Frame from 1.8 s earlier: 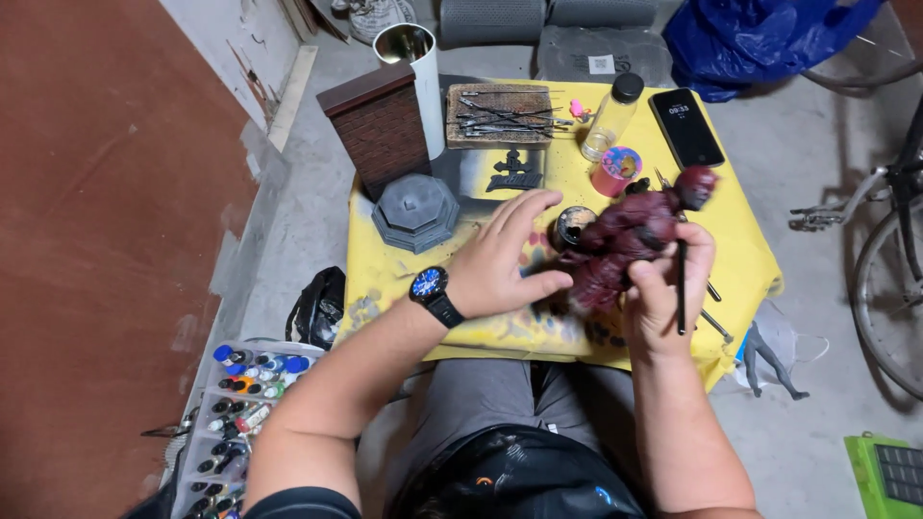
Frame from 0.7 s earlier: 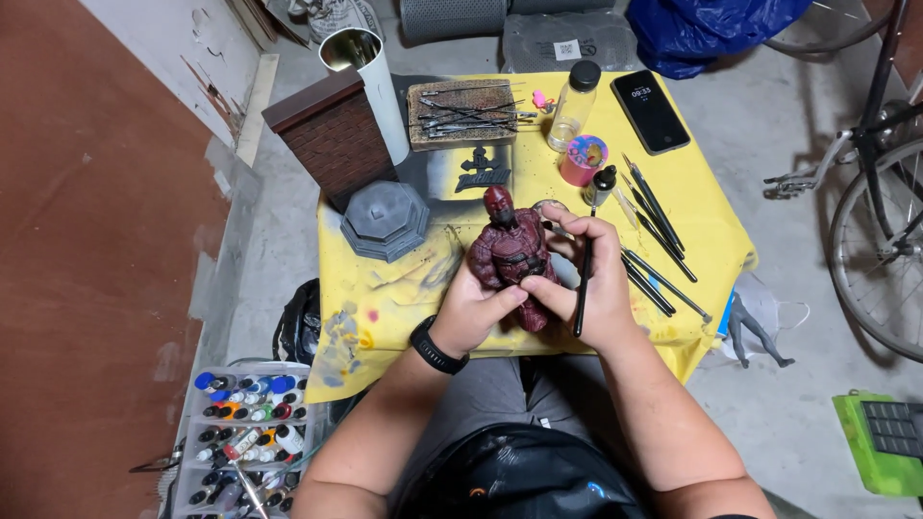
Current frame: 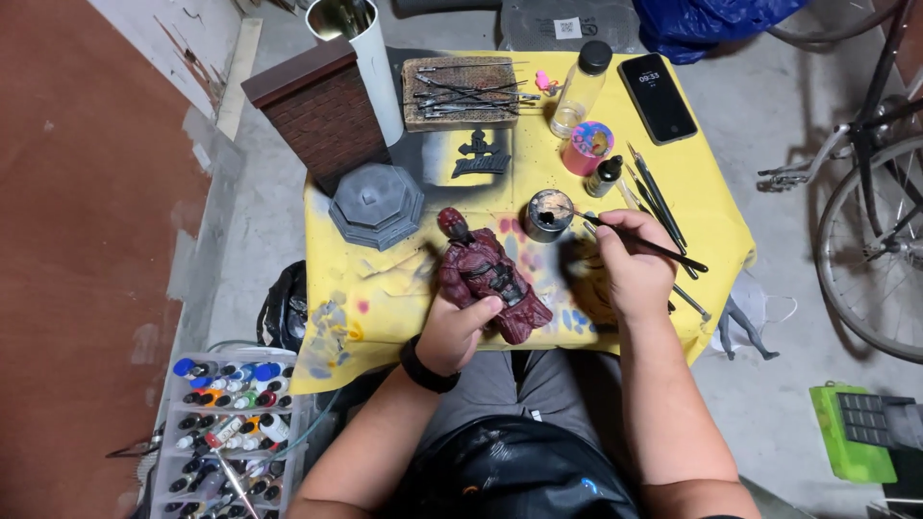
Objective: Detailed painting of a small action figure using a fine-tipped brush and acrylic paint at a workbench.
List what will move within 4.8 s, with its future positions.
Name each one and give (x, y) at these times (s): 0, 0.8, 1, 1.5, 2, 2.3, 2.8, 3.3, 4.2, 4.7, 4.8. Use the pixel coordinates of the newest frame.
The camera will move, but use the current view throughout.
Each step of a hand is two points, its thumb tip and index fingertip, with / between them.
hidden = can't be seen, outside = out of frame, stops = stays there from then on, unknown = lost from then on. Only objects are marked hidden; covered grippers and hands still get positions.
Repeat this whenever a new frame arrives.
dark red action figure: (486, 277) (494, 278) (495, 277) (525, 289) (523, 323) stops
black fine-tipped paintbrush: (639, 241) (617, 227) (621, 226) (632, 282) (632, 305) (620, 313) (616, 310) stops
left hand: (503, 301)/(490, 258) (460, 265)/(488, 245) (449, 262)/(491, 240) (485, 283)/(515, 266) (470, 298)/(532, 285) (474, 297)/(538, 281) (479, 292)/(538, 276) stops
right hand: (604, 227)/(608, 214) (596, 216)/(586, 217) (598, 217)/(588, 216) (595, 273)/(597, 264) (602, 298)/(606, 288) (584, 299)/(591, 295) (572, 293)/(577, 292) stops

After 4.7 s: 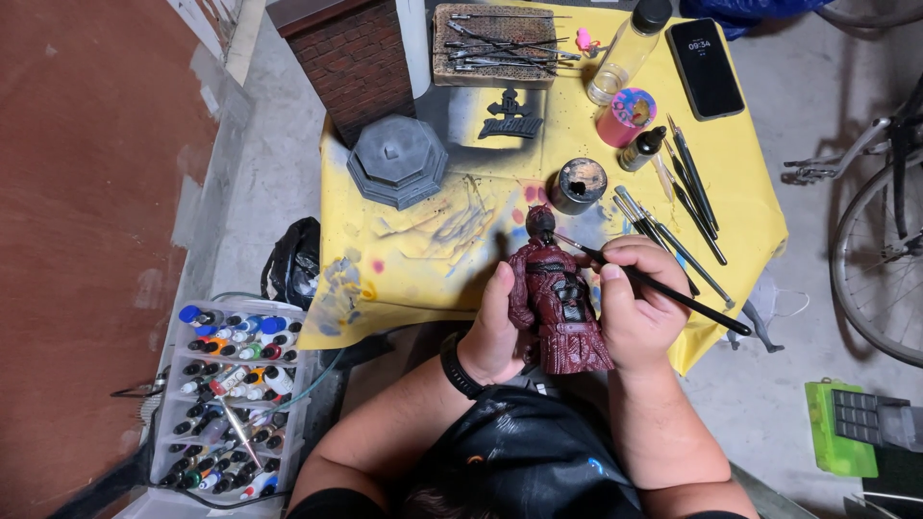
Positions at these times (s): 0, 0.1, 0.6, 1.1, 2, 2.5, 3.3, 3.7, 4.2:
black fine-tipped paintbrush: (652, 284) (652, 284) (653, 283) (654, 283) (657, 285) (658, 287) (657, 286) (660, 288) (700, 263)
right hand: (607, 260)/(612, 258) (607, 261)/(612, 259) (611, 261)/(615, 259) (614, 262)/(618, 260) (612, 263)/(616, 261) (614, 264)/(618, 264) (614, 262)/(616, 262) (616, 265)/(619, 264) (652, 235)/(656, 234)

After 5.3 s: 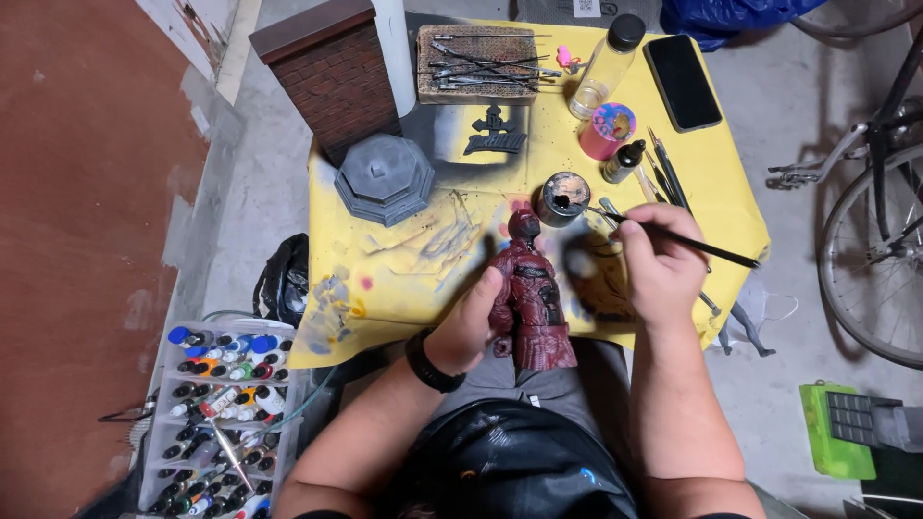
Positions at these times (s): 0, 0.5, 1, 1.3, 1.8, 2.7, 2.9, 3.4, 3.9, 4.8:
dark red action figure: (529, 291) (529, 318) stops
black fine-tipped paintbrush: (674, 236) (674, 321) (655, 340) (654, 335) (639, 339) (638, 340) (634, 339) (643, 338) (639, 338) (647, 335)
left hand: (505, 275)/(538, 253) (526, 291)/(545, 275) (541, 282)/(538, 271) (535, 284)/(538, 279) (537, 287)/(535, 285) (538, 289)/(534, 283) (540, 286)/(535, 280) stops
right hand: (627, 224)/(631, 219) (627, 306)/(630, 297) (610, 317)/(613, 311) (607, 313)/(608, 306) (592, 313)/(594, 307) (589, 314)/(587, 307) (586, 312)/(586, 307) (592, 311)/(590, 305) stops

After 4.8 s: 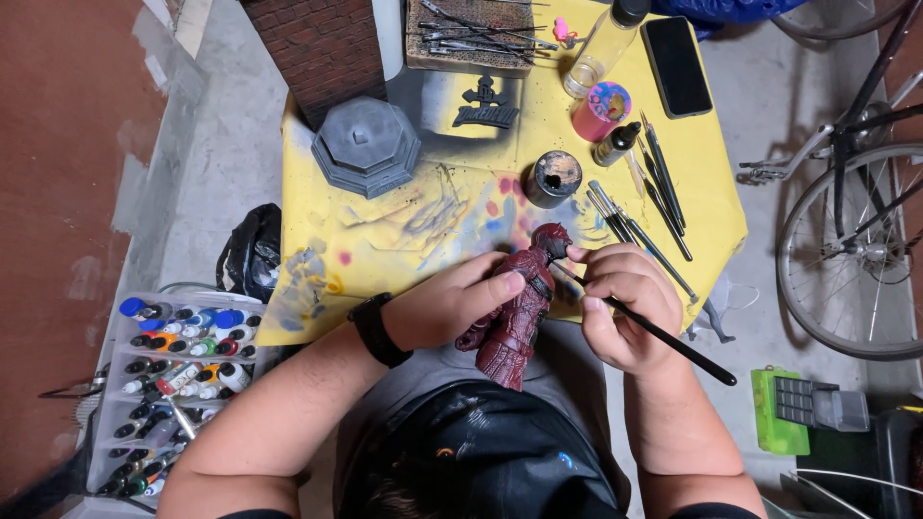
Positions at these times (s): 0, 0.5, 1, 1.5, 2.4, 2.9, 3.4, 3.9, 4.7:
dark red action figure: (518, 306) (518, 306) (493, 273) (489, 264) (510, 276) stops
black fine-tipped paintbrush: (640, 321) (640, 323) (639, 223) (637, 225) (633, 303) (621, 305) (620, 302) (622, 304) (629, 301)
left hand: (529, 272)/(523, 257) (528, 272)/(523, 258) (504, 235)/(510, 238) (503, 239)/(506, 240) (528, 289)/(498, 235) (526, 293)/(496, 232) stops
right hand: (587, 291)/(585, 287) (587, 291)/(586, 289) (605, 204)/(608, 204) (596, 204)/(597, 198) (578, 269)/(586, 264) (569, 265)/(575, 262) stops

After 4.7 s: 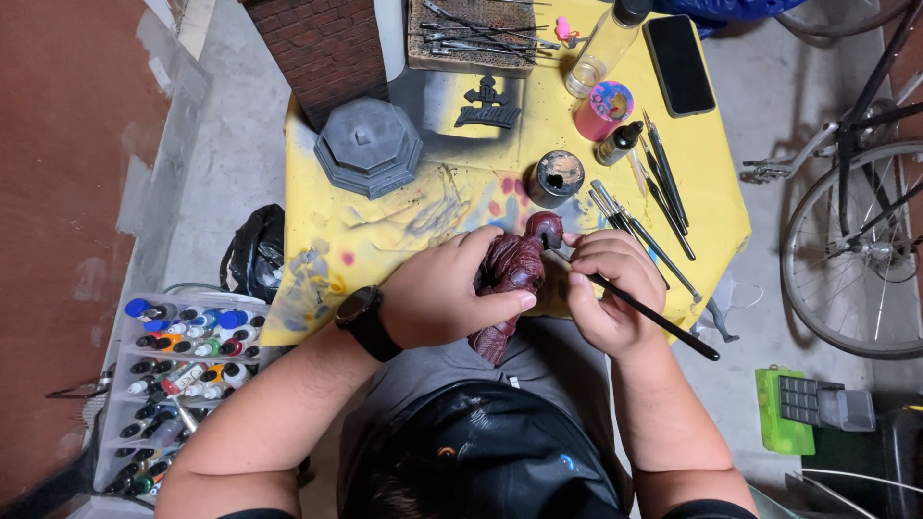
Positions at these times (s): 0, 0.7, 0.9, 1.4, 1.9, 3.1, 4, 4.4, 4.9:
dark red action figure: (512, 278) (491, 255) (490, 252) (505, 265) stops
black fine-tipped paintbrush: (632, 303) (617, 217) (631, 222) (635, 275) stops
left hand: (528, 298)/(499, 232) (507, 264)/(477, 219) (506, 261)/(478, 219) (521, 269)/(497, 226) (525, 275)/(498, 229) (525, 279)/(496, 231) (524, 278)/(499, 233) stops
right hand: (573, 265)/(576, 265) (584, 200)/(586, 194) (593, 203)/(595, 198) (582, 249)/(583, 242) (574, 251)/(577, 245) (577, 246)/(578, 244) (581, 246)/(581, 244) (577, 249)/(578, 248) (577, 252)/(575, 251)

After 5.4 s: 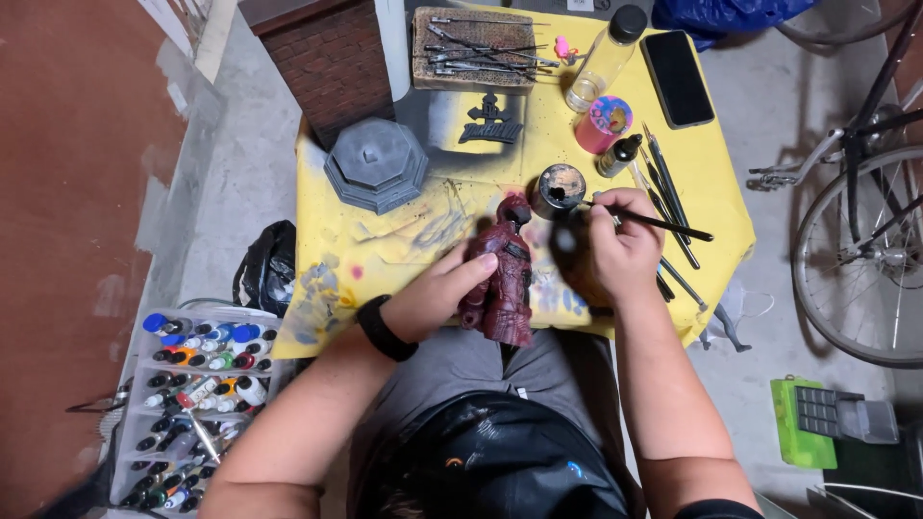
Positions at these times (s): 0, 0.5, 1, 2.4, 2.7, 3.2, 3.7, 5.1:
dark red action figure: (502, 275) (518, 280) (544, 301) stops
black fine-tipped paintbrush: (645, 221) (633, 219) (667, 289) (620, 302) stops
left hand: (507, 257)/(506, 239) (511, 262)/(509, 250) (526, 302)/(525, 271) (554, 312)/(538, 267) (554, 311)/(538, 271) (556, 311)/(539, 270) (556, 313)/(539, 268) (559, 322)/(542, 273)
right hand: (603, 206)/(604, 204) (594, 207)/(594, 202) (628, 272)/(632, 264) (599, 292)/(603, 292) (597, 287)/(600, 287) stops

